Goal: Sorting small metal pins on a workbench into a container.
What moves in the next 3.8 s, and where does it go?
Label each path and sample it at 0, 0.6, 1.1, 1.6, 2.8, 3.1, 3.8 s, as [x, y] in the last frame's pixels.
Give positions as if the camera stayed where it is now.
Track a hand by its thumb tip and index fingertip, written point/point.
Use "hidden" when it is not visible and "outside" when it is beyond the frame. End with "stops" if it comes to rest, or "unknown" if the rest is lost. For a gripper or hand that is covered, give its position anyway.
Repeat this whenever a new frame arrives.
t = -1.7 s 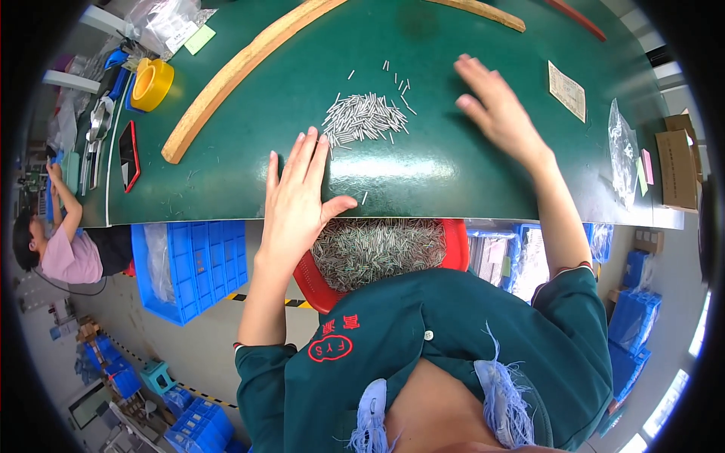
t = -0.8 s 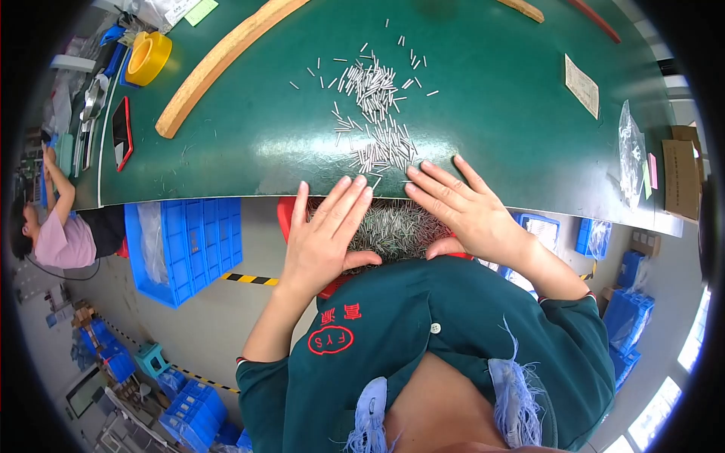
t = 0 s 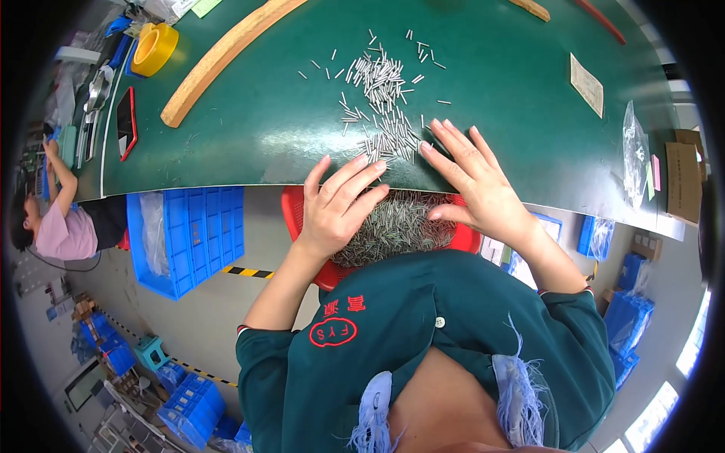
pile of small metal pins: [383, 106] [382, 104] [382, 100] [382, 102] [383, 93] [383, 92] [378, 78]
left hand: [373, 194]/[383, 186] [213, 208]/[195, 188] [391, 218]/[375, 140] [384, 238]/[372, 167] [390, 229]/[384, 143] [391, 233]/[389, 145] [376, 170]/[366, 101]
right hand: [428, 220]/[424, 143] [419, 224]/[399, 143] [438, 227]/[432, 141] [435, 237]/[438, 145] [432, 243]/[400, 149] [425, 233]/[404, 141] [419, 165]/[403, 87]

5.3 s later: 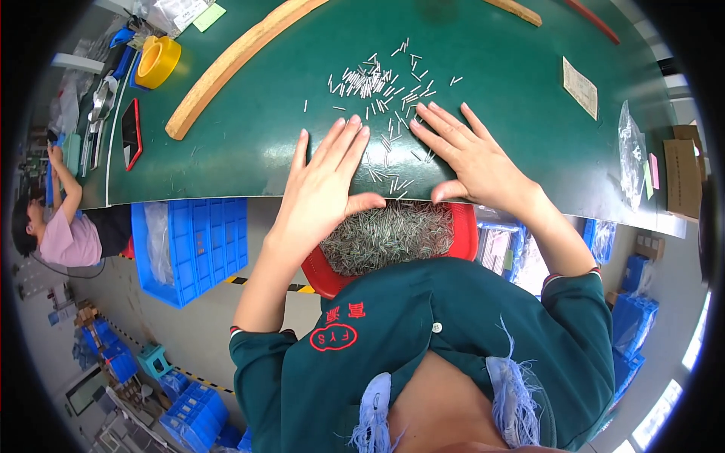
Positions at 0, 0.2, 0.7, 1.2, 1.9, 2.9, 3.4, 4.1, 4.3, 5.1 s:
pile of small metal pins: [374, 97] [374, 95] [376, 92] [373, 91] [377, 93] [377, 87] [382, 89] [380, 116] [379, 118] [382, 106]
left hand: [383, 207]/[362, 129] [402, 210]/[384, 128] [403, 197]/[387, 119] [243, 130]/[233, 128] [278, 151]/[309, 123] [376, 240]/[378, 180] [403, 166]/[374, 93] [388, 251]/[370, 180] [401, 245]/[387, 172] [388, 227]/[371, 152]
right hand: [432, 209]/[415, 119] [427, 210]/[413, 123] [429, 206]/[417, 113] [462, 168]/[466, 91] [442, 215]/[441, 121] [441, 244]/[414, 167] [410, 186]/[392, 96] [431, 253]/[416, 167] [420, 239]/[405, 159] [404, 237]/[379, 148]

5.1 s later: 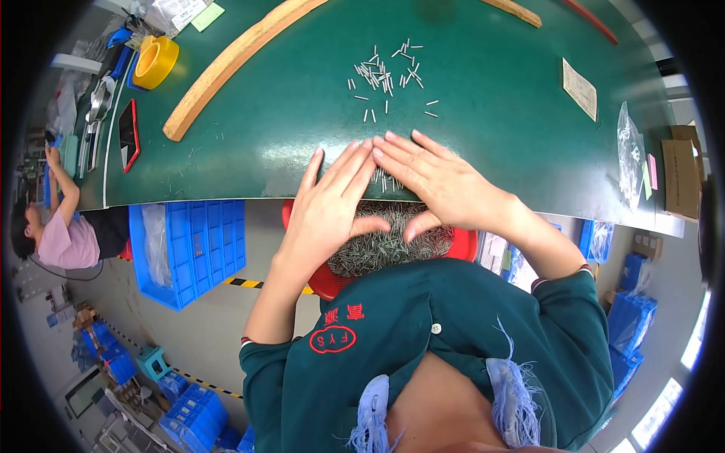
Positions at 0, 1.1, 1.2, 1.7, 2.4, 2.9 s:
pile of small metal pins: [383, 108] [389, 157] [390, 162] [390, 149] [388, 160] [383, 194]
left hand: [389, 229]/[372, 154] [399, 170]/[387, 123] [398, 175]/[386, 129] [364, 221]/[348, 174] [391, 210]/[376, 158] [385, 232]/[376, 168]
right hand: [405, 239]/[379, 150] [378, 213]/[389, 116] [374, 221]/[388, 122] [426, 236]/[431, 147] [414, 237]/[397, 143] [408, 256]/[387, 175]

